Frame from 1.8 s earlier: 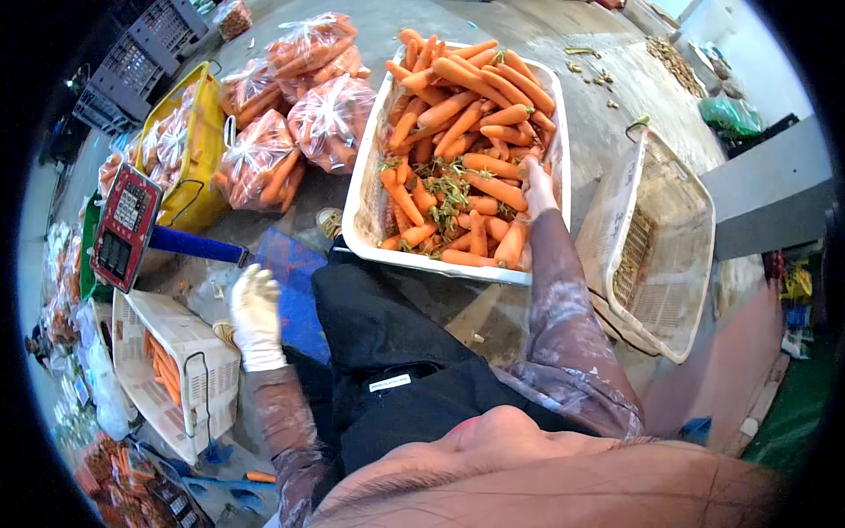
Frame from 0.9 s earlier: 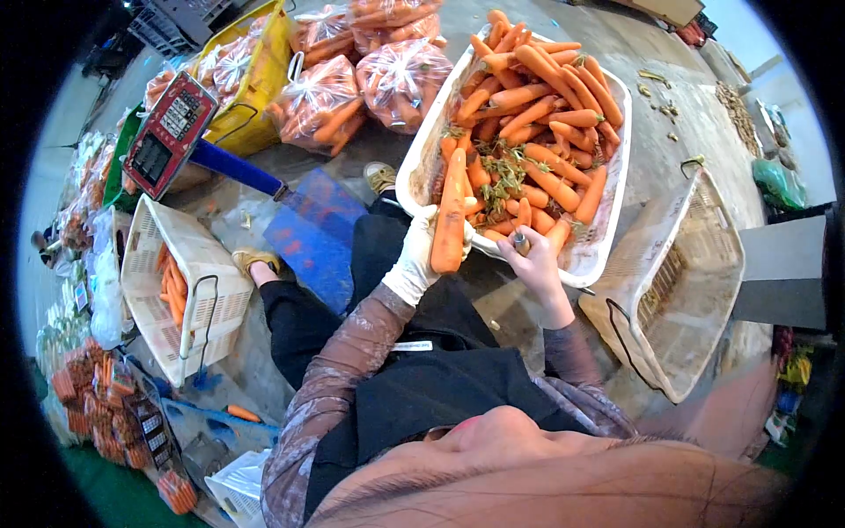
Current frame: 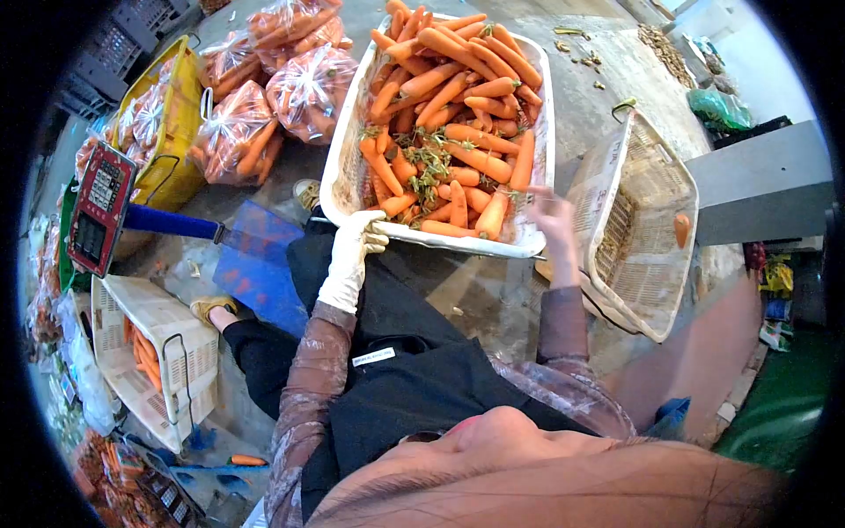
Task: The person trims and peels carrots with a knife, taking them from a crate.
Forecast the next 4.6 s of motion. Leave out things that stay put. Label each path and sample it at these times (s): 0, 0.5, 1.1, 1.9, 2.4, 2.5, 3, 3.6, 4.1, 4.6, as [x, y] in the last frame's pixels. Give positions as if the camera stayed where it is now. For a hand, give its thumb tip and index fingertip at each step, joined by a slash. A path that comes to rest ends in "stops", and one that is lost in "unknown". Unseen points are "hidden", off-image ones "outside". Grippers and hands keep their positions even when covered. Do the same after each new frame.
knife: [484, 168] [520, 139] [458, 203] [466, 188] [454, 171] [450, 165] [431, 139] [467, 161] [705, 240] [429, 207]
carrot: [492, 215] [488, 180] [417, 227] [290, 269] [163, 362] [142, 380] hidden hidden hidden hidden
carrot: hidden hidden hidden hidden [458, 215] [460, 208] [426, 230] [426, 234] [646, 194] [613, 253]
left hand: [370, 213]/[382, 218] [405, 233]/[393, 209] [417, 248]/[401, 221] [277, 237]/[304, 240] [153, 296]/[160, 277] [227, 260]/[237, 246] [397, 208]/[437, 221] [413, 257]/[414, 217] [347, 221]/[349, 209] [354, 221]/[362, 212]
right hand: [527, 208]/[526, 187] [493, 185]/[494, 164] [475, 214]/[491, 218] [465, 223]/[470, 228] [446, 192]/[455, 179] [451, 184]/[465, 179] [431, 174]/[446, 191] [450, 207]/[434, 201] [661, 207]/[660, 201] [450, 238]/[457, 223]

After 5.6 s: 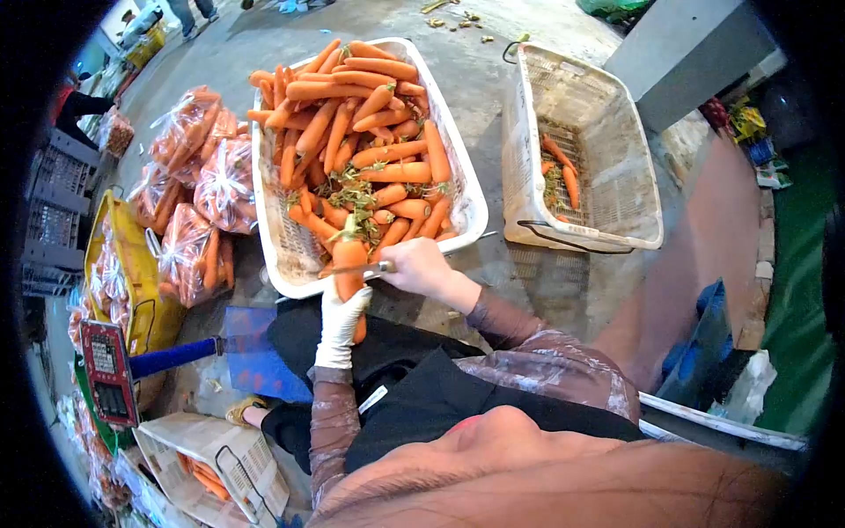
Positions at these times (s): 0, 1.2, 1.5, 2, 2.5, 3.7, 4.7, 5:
knife: [359, 269] [381, 212] [364, 187] [326, 297] [312, 196] [305, 176] [304, 226] [312, 223]
carrot: [350, 280] [311, 299] [311, 281] [307, 295] [208, 408] hidden hidden hidden
carrot: hidden hidden hidden hidden hidden [298, 208] [205, 401] [171, 464]
left hand: [367, 290]/[356, 273] [292, 290]/[327, 275] [288, 282]/[319, 265] [290, 294]/[309, 277] [193, 413]/[196, 402] [283, 271]/[299, 263] [194, 393]/[196, 388] [164, 426]/[165, 401]
right hand: [380, 270]/[393, 262] [395, 243]/[408, 246] [374, 216]/[388, 219] [339, 268]/[350, 266] [332, 215]/[346, 206] [308, 200]/[319, 210] [326, 242]/[339, 226] [332, 236]/[341, 229]

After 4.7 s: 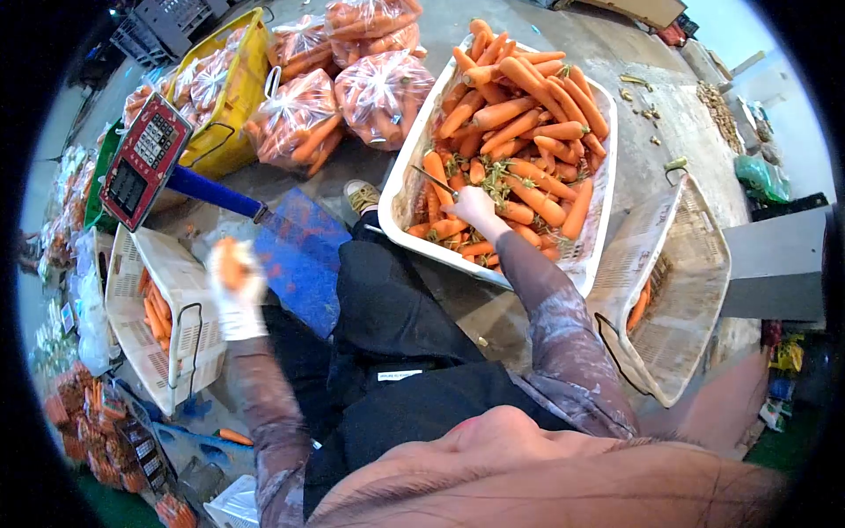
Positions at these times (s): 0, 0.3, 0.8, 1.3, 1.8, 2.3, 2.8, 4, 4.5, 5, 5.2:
knife: [434, 181] [440, 183] [505, 257] hidden hidden hidden [582, 156] [506, 222] [523, 214] [551, 187] [562, 175]
carrot: [231, 264] [142, 295] hidden hidden hidden hidden hidden hidden hidden hidden hidden
carrot: [437, 177] [442, 180] [458, 260] [471, 292] [271, 263] hidden hidden hidden hidden hidden hidden
carrot: [577, 209] [577, 209] [577, 209] [577, 209] [577, 209] [573, 222] [570, 220] [479, 245] [384, 268] hidden hidden
carrot: [540, 178] [540, 178] [540, 178] [540, 178] [540, 178] [540, 178] [540, 178] [540, 178] [540, 178] [538, 179] [541, 198]
left hand: [221, 247]/[227, 243] [164, 254]/[184, 232] [473, 237]/[480, 228] [480, 282]/[485, 262] [254, 236]/[255, 252] [269, 249]/[277, 238] [419, 236]/[428, 230] [475, 277]/[478, 242] [370, 281]/[412, 265] [165, 282]/[178, 255] [288, 235]/[311, 224]
right hand: [444, 210]/[463, 205] [449, 208]/[460, 208] [487, 280]/[505, 276] [526, 249]/[533, 254] [536, 252]/[541, 254] [579, 195]/[588, 190] [577, 183]/[580, 180] [521, 238]/[524, 233] [531, 234]/[534, 233] [563, 198]/[571, 197] [551, 211]/[558, 216]

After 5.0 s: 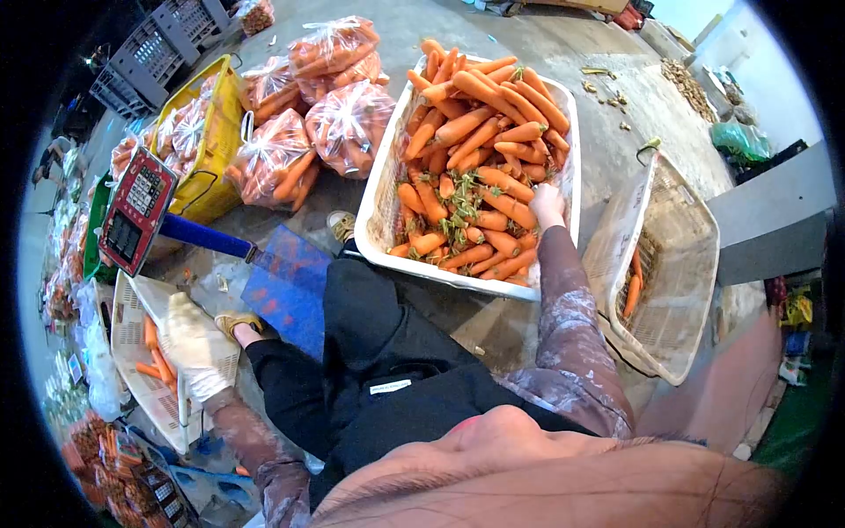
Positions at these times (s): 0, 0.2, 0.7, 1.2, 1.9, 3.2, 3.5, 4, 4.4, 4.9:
knife: [517, 189] [526, 175] [465, 237] [489, 230] [487, 224] [476, 227] [448, 240] [458, 247] [487, 245] [543, 226]
carrot: [506, 183] [507, 201] [434, 270] [434, 272] [423, 268] [418, 271] [417, 276] [419, 274] [414, 272] [409, 290]
left hand: [166, 320]/[176, 295] [271, 266]/[291, 254] [455, 277]/[448, 236] [453, 287]/[447, 251] [439, 293]/[418, 252] [419, 286]/[404, 257] [421, 289]/[405, 259] [422, 292]/[408, 262] [423, 291]/[403, 260] [422, 277]/[424, 274]
right hand: [534, 198]/[541, 196] [519, 212]/[529, 215] [486, 252]/[488, 239] [505, 237]/[510, 234] [483, 253]/[488, 257] [460, 256]/[466, 254] [446, 264]/[452, 260] [452, 253]/[460, 250] [454, 287]/[457, 283] [542, 253]/[549, 248]

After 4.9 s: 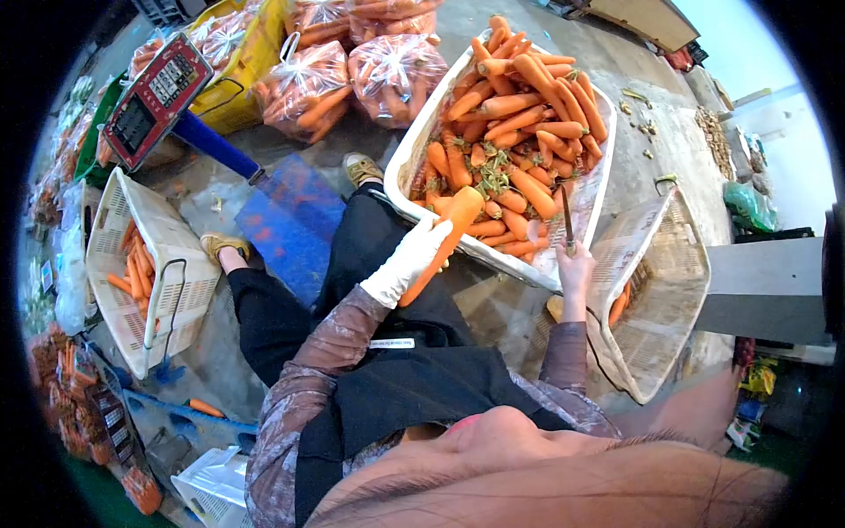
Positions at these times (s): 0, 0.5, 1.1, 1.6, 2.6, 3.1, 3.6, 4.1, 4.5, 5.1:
knife: [566, 218] [466, 235] [529, 202] [524, 212] [510, 240] [534, 224] [538, 233] [540, 137] [537, 81] [535, 102]
carrot: [442, 242] [459, 247] [463, 248] [194, 248] hidden hidden hidden hidden hidden hidden
carrot: [532, 191] [532, 191] [532, 191] [530, 185] [518, 213] [533, 259] [372, 205] [118, 247] hidden hidden
left hand: [453, 233]/[450, 232] [469, 258]/[454, 218] [476, 256]/[467, 228] [190, 240]/[200, 227] [525, 243]/[525, 201] [524, 274]/[527, 235] [361, 157]/[389, 164] [117, 239]/[125, 224] [231, 212]/[240, 212] [392, 143]/[403, 147]
right hand: [560, 243]/[566, 240] [493, 241]/[505, 248] [506, 228]/[513, 240] [540, 205]/[550, 191] [545, 237]/[552, 243] [548, 255]/[559, 255] [537, 234]/[544, 235] [551, 192]/[561, 193] [555, 99]/[561, 80] [538, 117]/[549, 109]

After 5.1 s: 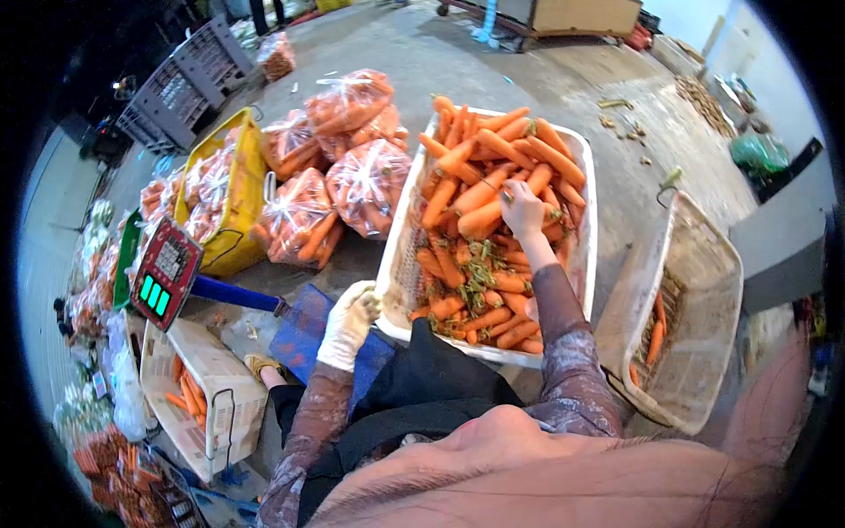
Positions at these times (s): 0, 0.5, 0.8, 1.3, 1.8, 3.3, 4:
knife: [491, 185] [479, 242] [479, 201] [537, 217] [546, 231] [441, 271] [486, 245]
carrot: hidden hidden [470, 218] [429, 272] [165, 372] hidden hidden
carrot: hidden hidden hidden [524, 216] [532, 222] [444, 267] [441, 244]
left hand: [359, 287]/[371, 286] [453, 257]/[456, 259] [435, 250]/[431, 231] [421, 248]/[450, 256] [168, 355]/[171, 351] [434, 238]/[455, 244] [458, 257]/[450, 234]
right hand: [500, 198]/[507, 186] [496, 241]/[491, 231] [481, 233]/[486, 215] [524, 241]/[528, 252] [526, 244]/[544, 248] [459, 284]/[473, 302] [500, 253]/[510, 257]

